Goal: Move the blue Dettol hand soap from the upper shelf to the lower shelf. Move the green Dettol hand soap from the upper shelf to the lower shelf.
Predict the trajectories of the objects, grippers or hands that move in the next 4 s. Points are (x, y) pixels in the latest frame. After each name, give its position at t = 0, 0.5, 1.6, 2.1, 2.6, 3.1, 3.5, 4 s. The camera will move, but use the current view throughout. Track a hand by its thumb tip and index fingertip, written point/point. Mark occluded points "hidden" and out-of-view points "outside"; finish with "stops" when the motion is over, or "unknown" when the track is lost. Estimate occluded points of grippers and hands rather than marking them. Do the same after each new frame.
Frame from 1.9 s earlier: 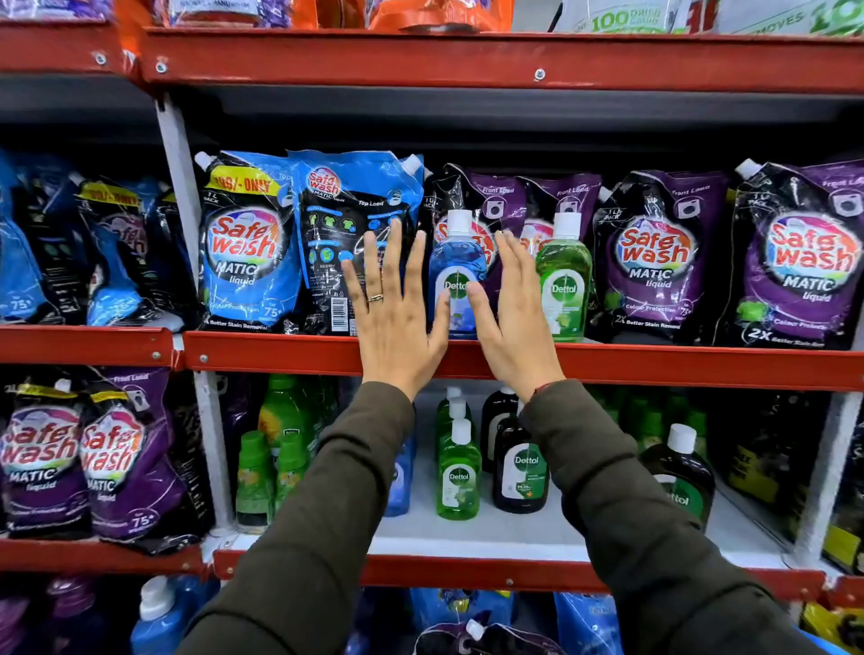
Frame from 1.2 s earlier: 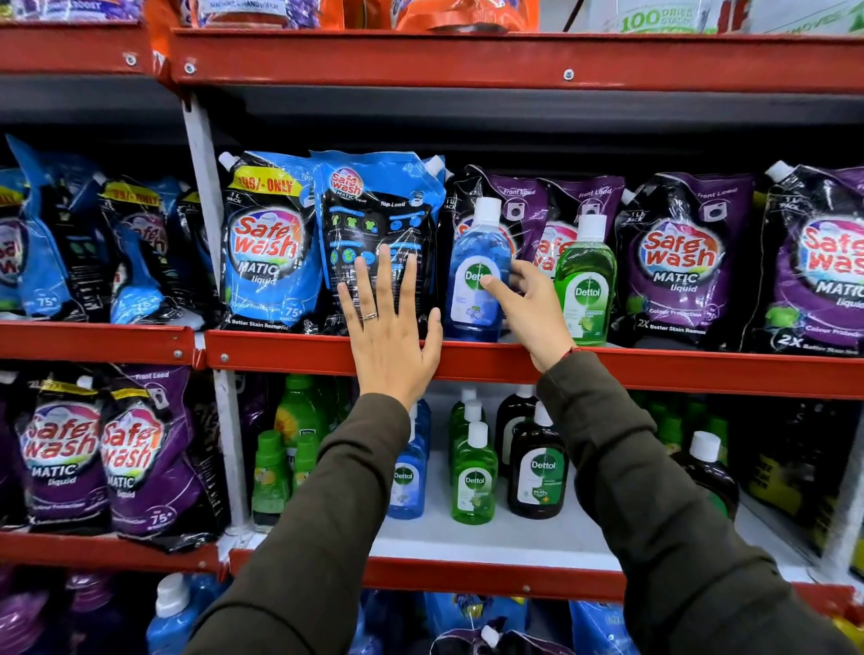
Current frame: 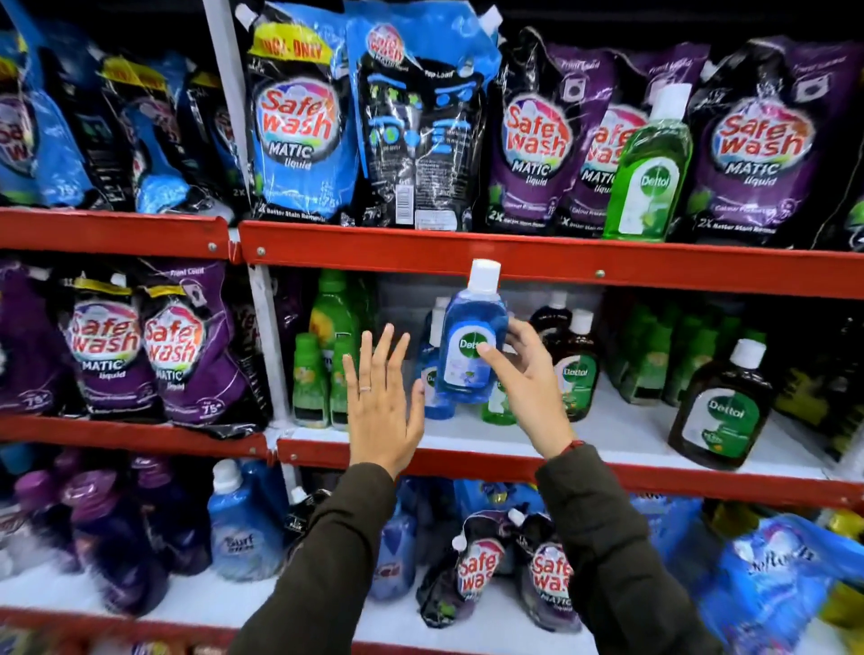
blue Dettol bottle: (473, 338) (440, 393) (454, 382) stops
green Dettol bottle: (648, 170) (648, 170) (648, 170) (648, 170) (650, 172) (658, 140) (624, 203) (550, 350)
left hand: (416, 380)/(401, 335) (419, 429)/(396, 406) (455, 400)/(435, 359) (559, 268)/(539, 208) (566, 255)/(550, 197) (566, 256)/(550, 197) (549, 288)/(531, 225) (494, 395)/(472, 343)
right hand: (484, 349)/(490, 325) (449, 398)/(460, 377) (507, 389)/(519, 361) (663, 235)/(689, 196) (671, 180)/(661, 173) (684, 143)/(679, 127) (652, 206)/(643, 189) (571, 355)/(570, 333)

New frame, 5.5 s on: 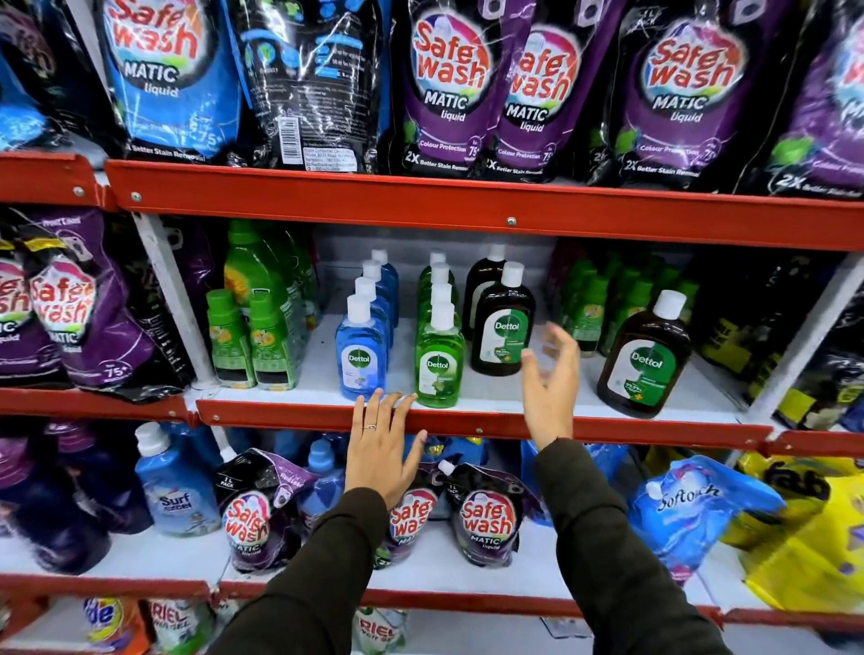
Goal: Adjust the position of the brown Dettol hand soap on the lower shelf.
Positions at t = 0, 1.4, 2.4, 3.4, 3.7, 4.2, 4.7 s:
brown Dettol bottle: (644, 358) (526, 346) (523, 353) (516, 353) stops
left hand: (421, 429)/(408, 401) (421, 429)/(408, 405) (522, 360)/(484, 335) (516, 366)/(483, 341) (461, 372)/(454, 347) (423, 349)/(417, 345) (417, 361)/(405, 342)
right hand: (528, 352)/(544, 327) (528, 360)/(540, 336) (554, 360)/(542, 346) (547, 362)/(544, 345) (538, 373)/(525, 361) (463, 369)/(464, 354) (467, 375)/(464, 357)

